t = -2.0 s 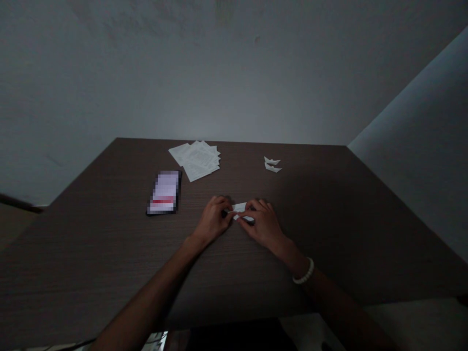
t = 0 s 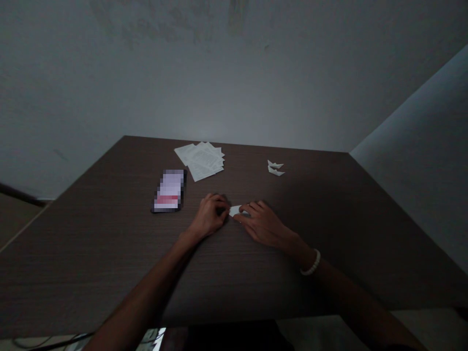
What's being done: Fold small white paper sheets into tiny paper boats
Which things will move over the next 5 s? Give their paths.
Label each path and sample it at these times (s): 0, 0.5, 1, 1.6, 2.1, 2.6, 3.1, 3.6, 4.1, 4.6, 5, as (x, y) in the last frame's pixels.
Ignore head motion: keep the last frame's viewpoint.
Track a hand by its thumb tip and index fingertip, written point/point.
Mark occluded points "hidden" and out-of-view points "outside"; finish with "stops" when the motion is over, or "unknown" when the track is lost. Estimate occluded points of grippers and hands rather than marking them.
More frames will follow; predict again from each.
left hand: (227, 211)/(231, 212) (226, 211)/(230, 211) (226, 211)/(230, 212) (229, 215)/(236, 216) (234, 225)/(240, 224) (235, 227)/(242, 221) stops
right hand: (244, 224)/(234, 219) (252, 229)/(241, 224) (260, 229)/(247, 224) (251, 220)/(247, 220) (253, 219)/(248, 219) (253, 217)/(248, 218) (248, 213)/(244, 209) (246, 211)/(245, 209) (247, 213)/(249, 213) (249, 223)/(247, 219) (250, 222)/(248, 220)

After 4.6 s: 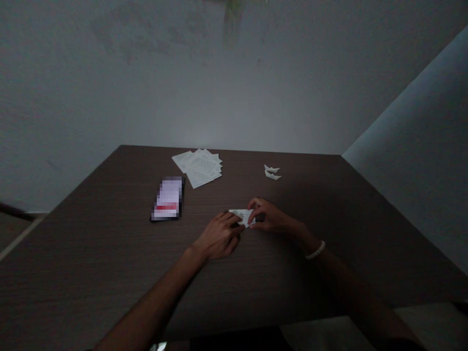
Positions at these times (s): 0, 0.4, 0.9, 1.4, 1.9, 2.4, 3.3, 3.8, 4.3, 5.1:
right hand: (250, 229)/(248, 224) (252, 227)/(250, 225) (249, 220)/(248, 218) (247, 217)/(249, 217) (246, 216)/(249, 216) (246, 216)/(248, 215) (247, 213)/(248, 214) (248, 213)/(250, 215) (247, 213)/(250, 214) (248, 212)/(249, 208)

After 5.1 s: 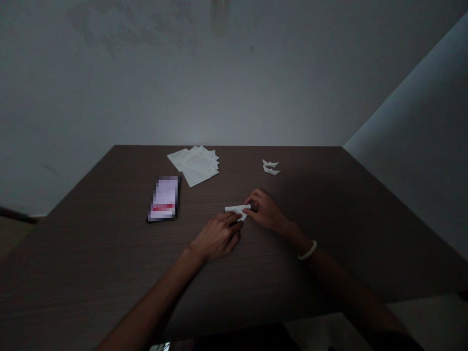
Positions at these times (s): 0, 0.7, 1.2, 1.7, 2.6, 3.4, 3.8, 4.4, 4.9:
left hand: (239, 233)/(244, 227) (239, 234)/(245, 227) (239, 234)/(244, 228) (239, 234)/(245, 229) (239, 235)/(244, 229) (238, 231)/(244, 228) (237, 228)/(242, 227) (235, 218)/(233, 214) (226, 210)/(226, 210)
right hand: (246, 210)/(246, 206) (245, 218)/(245, 218) (245, 219)/(245, 217) (246, 217)/(245, 217) (252, 209)/(250, 211) (246, 214)/(245, 215) (250, 219)/(242, 224) (248, 225)/(241, 227) (248, 226)/(241, 227)

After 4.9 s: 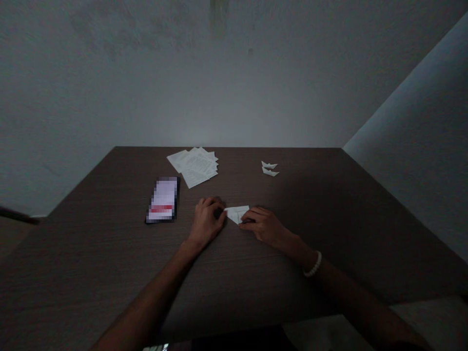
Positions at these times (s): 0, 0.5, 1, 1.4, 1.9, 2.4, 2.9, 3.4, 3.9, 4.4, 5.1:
left hand: (224, 211)/(224, 211) (233, 217)/(231, 209) (233, 218)/(232, 210) (232, 218)/(230, 210) (232, 218)/(231, 210) (232, 218)/(232, 208) (232, 218)/(232, 207) (231, 218)/(233, 207) (232, 218)/(234, 207) (232, 218)/(234, 208) (233, 220)/(234, 216)
right hand: (246, 227)/(239, 228) (246, 225)/(239, 227) (241, 219)/(240, 203) (240, 219)/(240, 207) (241, 219)/(240, 208) (241, 218)/(240, 209) (240, 219)/(238, 207) (240, 218)/(238, 208) (239, 218)/(239, 209) (240, 218)/(238, 209) (239, 220)/(240, 214)

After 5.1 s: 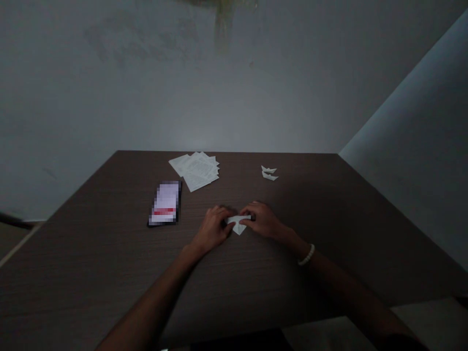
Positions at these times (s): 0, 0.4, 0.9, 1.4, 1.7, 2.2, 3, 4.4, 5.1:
left hand: (234, 223)/(235, 219) (234, 223)/(234, 221) (233, 223)/(235, 224) (237, 222)/(237, 221) (237, 221)/(238, 221) (237, 222)/(239, 220) (238, 224)/(240, 226) (228, 228)/(228, 230) (236, 234)/(242, 223)
right hand: (240, 223)/(241, 217) (241, 226)/(243, 219) (240, 224)/(242, 222) (240, 222)/(239, 220) (240, 222)/(240, 221) (246, 222)/(245, 223) (246, 225)/(245, 226) (243, 222)/(246, 222) (244, 217)/(248, 216)

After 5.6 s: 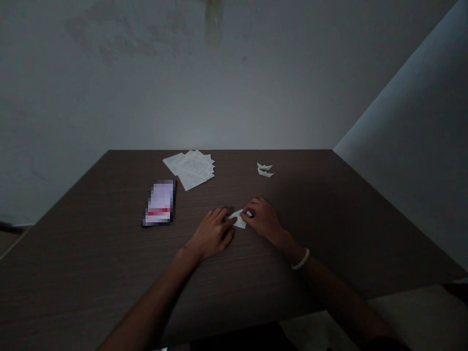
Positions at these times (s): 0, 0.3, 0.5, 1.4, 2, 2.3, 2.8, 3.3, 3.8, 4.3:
folded white paper: (238, 218) (240, 217) (240, 217) (230, 221) (230, 221) (230, 220) (229, 220) (227, 220) (232, 220) (232, 220)
left hand: (233, 231)/(238, 220) (233, 231)/(238, 221) (233, 231)/(238, 220) (227, 219)/(225, 217) (226, 217)/(221, 216) (227, 217)/(221, 216) (222, 214)/(218, 215) (211, 211)/(213, 211) (226, 223)/(227, 216) (228, 224)/(228, 218)
right hand: (242, 214)/(244, 215) (249, 211)/(249, 212) (251, 210)/(250, 212) (238, 232)/(236, 229) (240, 231)/(236, 229) (240, 230)/(235, 228) (239, 231)/(236, 228) (240, 230)/(236, 228) (242, 229)/(240, 219) (239, 224)/(237, 217)

